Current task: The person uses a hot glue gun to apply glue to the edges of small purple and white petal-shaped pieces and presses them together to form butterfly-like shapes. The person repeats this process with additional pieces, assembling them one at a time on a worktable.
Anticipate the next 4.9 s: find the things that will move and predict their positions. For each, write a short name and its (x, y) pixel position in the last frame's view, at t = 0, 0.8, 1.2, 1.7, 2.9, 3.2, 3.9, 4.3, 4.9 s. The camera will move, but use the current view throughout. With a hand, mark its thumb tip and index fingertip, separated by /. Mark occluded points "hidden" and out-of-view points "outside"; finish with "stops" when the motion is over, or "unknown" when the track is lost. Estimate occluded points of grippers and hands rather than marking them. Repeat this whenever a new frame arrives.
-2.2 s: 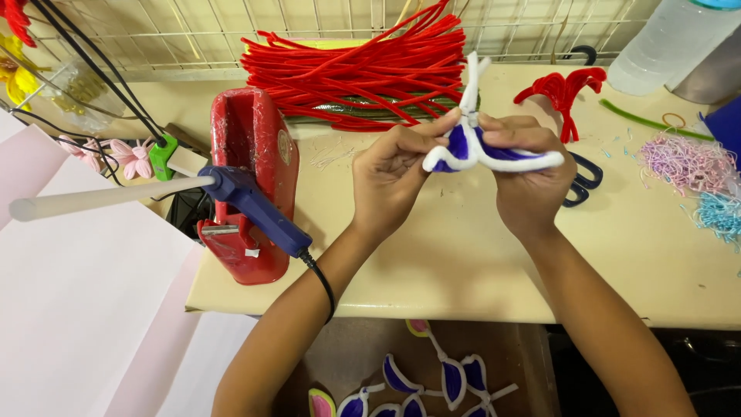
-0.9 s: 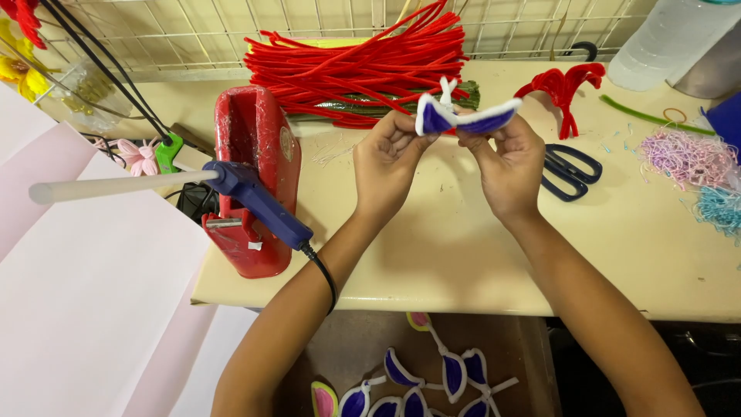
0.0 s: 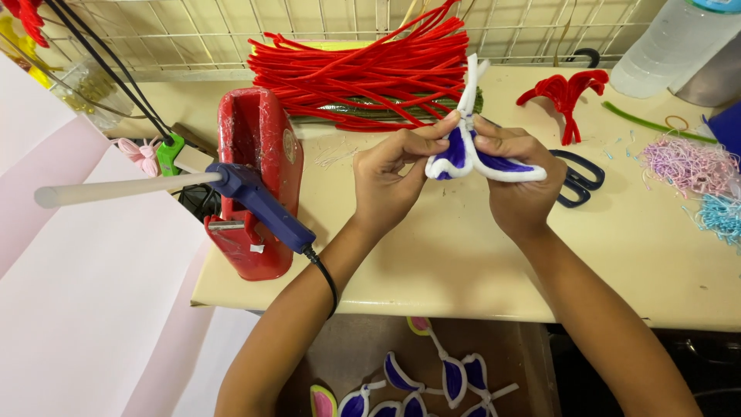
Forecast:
purple and white two-petal piece: (472, 156) (474, 162) (474, 161) (474, 154) (475, 162) (474, 159) (455, 122) (441, 102) (439, 109)
left hand: (446, 151)/(450, 146) (446, 154)/(452, 148) (446, 154)/(450, 147) (446, 151)/(450, 144) (448, 150)/(453, 150) (448, 151)/(450, 150) (435, 137)/(419, 142) (427, 130)/(415, 128) (429, 136)/(419, 132)
right hand: (471, 148)/(477, 148) (487, 153)/(479, 153) (478, 149)/(479, 152) (475, 149)/(479, 150) (509, 128)/(471, 138) (523, 119)/(469, 126) (548, 84)/(544, 94) (484, 118)/(502, 117) (486, 114)/(481, 110)

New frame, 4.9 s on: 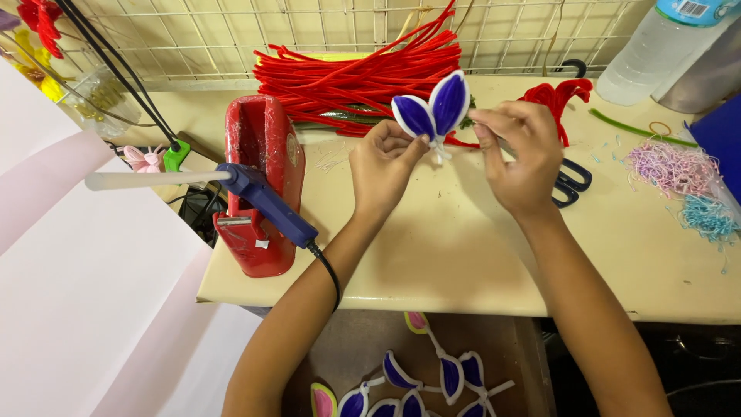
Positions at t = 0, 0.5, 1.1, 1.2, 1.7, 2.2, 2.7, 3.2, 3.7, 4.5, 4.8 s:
purple and white two-petal piece: (434, 114) (434, 117) (443, 124) (443, 124) (447, 127) (445, 129) (456, 131) (462, 126) (412, 262) (473, 96) (460, 102)
left hand: (425, 139)/(416, 135) (426, 143)/(421, 136) (432, 149)/(428, 143) (435, 150)/(429, 143) (437, 152)/(431, 146) (439, 152)/(432, 146) (442, 158)/(437, 150) (430, 144)/(433, 128) (396, 124)/(395, 128) (405, 123)/(411, 116) (451, 141)/(445, 127)
right hand: (477, 117)/(473, 114) (479, 131)/(434, 115) (490, 129)/(450, 127) (488, 129)/(447, 126) (491, 113)/(502, 106) (490, 129)/(453, 130) (512, 110)/(506, 80) (494, 127)/(482, 125) (488, 118)/(492, 119) (478, 129)/(467, 133) (441, 141)/(457, 140)

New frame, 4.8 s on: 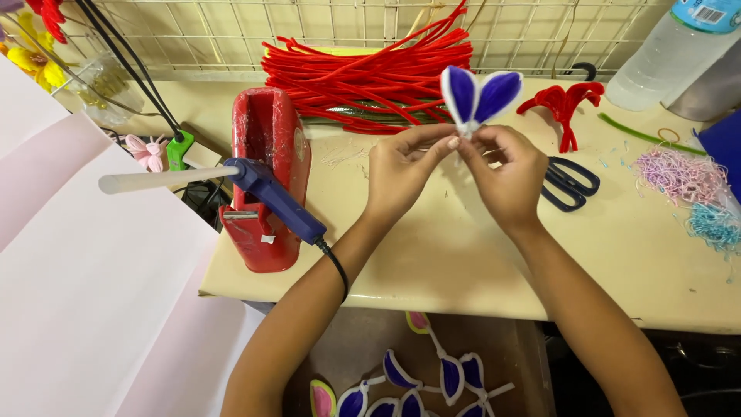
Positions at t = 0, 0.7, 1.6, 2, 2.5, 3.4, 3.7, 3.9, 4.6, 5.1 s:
purple and white two-petal piece: (476, 100) (473, 132) (480, 151) (484, 145) (489, 157) (482, 158) (477, 116) (478, 108) (479, 156) (478, 159)
left hand: (462, 140)/(456, 125) (449, 144)/(444, 132) (451, 148)/(456, 143) (455, 145)/(454, 135) (462, 152)/(469, 142) (462, 151)/(466, 143) (452, 140)/(444, 127) (449, 135)/(444, 122) (455, 146)/(460, 138) (459, 145)/(463, 142)
right hand: (452, 139)/(468, 139) (477, 144)/(482, 148) (481, 142)/(484, 152) (473, 144)/(484, 143) (485, 152)/(489, 150) (480, 150)/(484, 152) (472, 133)/(480, 125) (475, 130)/(479, 123) (474, 153)/(484, 151) (476, 161)/(486, 158)

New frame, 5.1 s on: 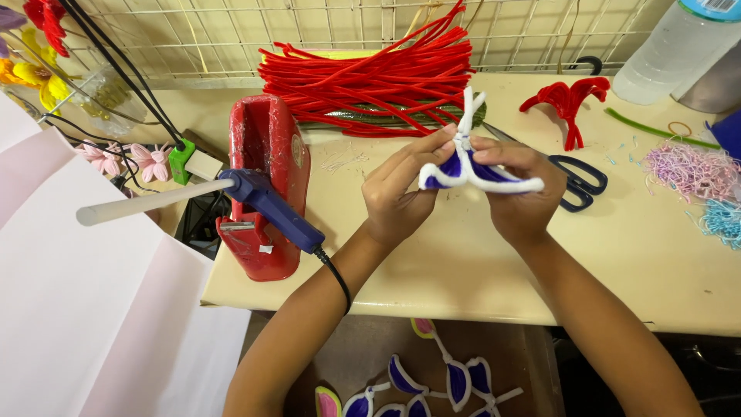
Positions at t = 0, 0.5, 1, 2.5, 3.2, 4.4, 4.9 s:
purple and white two-petal piece: (469, 168) (473, 156) (457, 132) (427, 130) (412, 126) (422, 129) (418, 129)
blue hot glue gun: (271, 207) (271, 207) (271, 207) (249, 193) (711, 56) (557, 149) (553, 152)
left hand: (452, 152)/(456, 149) (445, 146)/(451, 143) (435, 151)/(432, 152) (426, 144)/(423, 136) (407, 127)/(407, 124) (412, 132)/(419, 123) (409, 131)/(415, 123)
right hand: (471, 166)/(481, 162) (462, 158)/(475, 155) (455, 147)/(464, 142) (251, 208)/(281, 213) (672, 84)/(623, 68) (550, 165)/(540, 126) (544, 169)/(535, 136)

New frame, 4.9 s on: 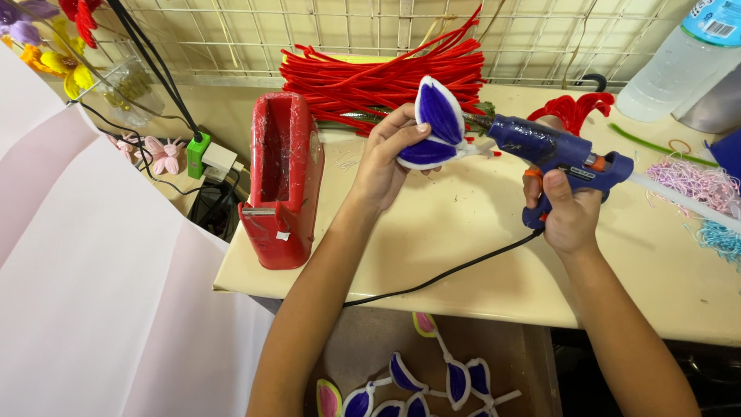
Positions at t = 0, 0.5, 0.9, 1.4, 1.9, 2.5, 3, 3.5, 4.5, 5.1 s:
purple and white two-petal piece: (437, 127) (427, 122) (420, 118) (422, 118) (429, 121) (428, 121) (420, 116) (420, 115) (448, 125) (454, 149)
blue hot glue gun: (560, 156) (553, 157) (547, 157) (571, 141) (559, 147) (550, 154) (547, 155) (553, 146) (354, 135) (280, 198)
left hand: (428, 129)/(433, 122) (418, 125)/(422, 120) (409, 118)/(413, 113) (412, 120)/(414, 113) (420, 123)/(420, 120) (417, 123)/(419, 118) (409, 117)/(410, 112) (410, 116)/(413, 111) (445, 142)/(447, 134) (451, 153)/(452, 145)
right hand: (552, 171)/(544, 141) (549, 174)/(545, 134) (542, 174)/(536, 162) (563, 165)/(529, 157) (552, 166)/(538, 155) (541, 173)/(542, 132) (537, 174)/(536, 138) (544, 162)/(531, 160) (345, 140)/(376, 212) (241, 203)/(305, 214)

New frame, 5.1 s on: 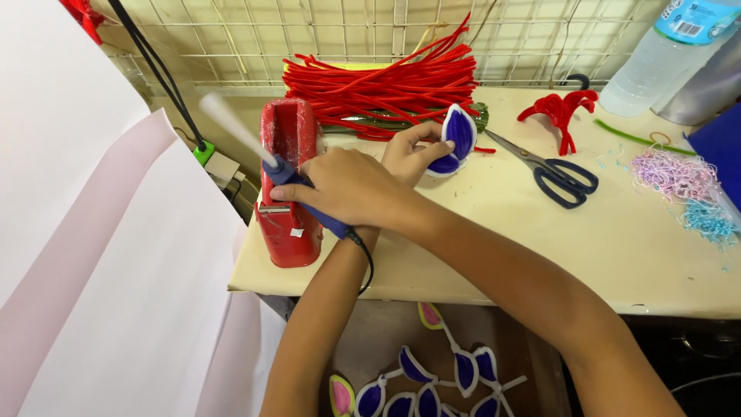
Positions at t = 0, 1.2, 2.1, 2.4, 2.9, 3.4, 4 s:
purple and white two-petal piece: (455, 141) (457, 142) (427, 118) (429, 118) (429, 118) (431, 119) (436, 121)
single purple and white petal: (413, 366) (413, 366) (413, 366) (414, 362) (458, 286) (522, 112) (494, 213)
left hand: (453, 145)/(453, 138) (453, 143)/(456, 140) (419, 116)/(425, 114) (422, 118)/(425, 114) (421, 117)/(420, 118) (425, 117)/(430, 116) (429, 115)/(433, 120)
right hand: (268, 191)/(323, 203) (550, 81)/(551, 88) (457, 344)/(471, 340) (434, 357)/(442, 369) (471, 310)/(463, 301) (513, 136)/(529, 123) (504, 221)/(502, 219)

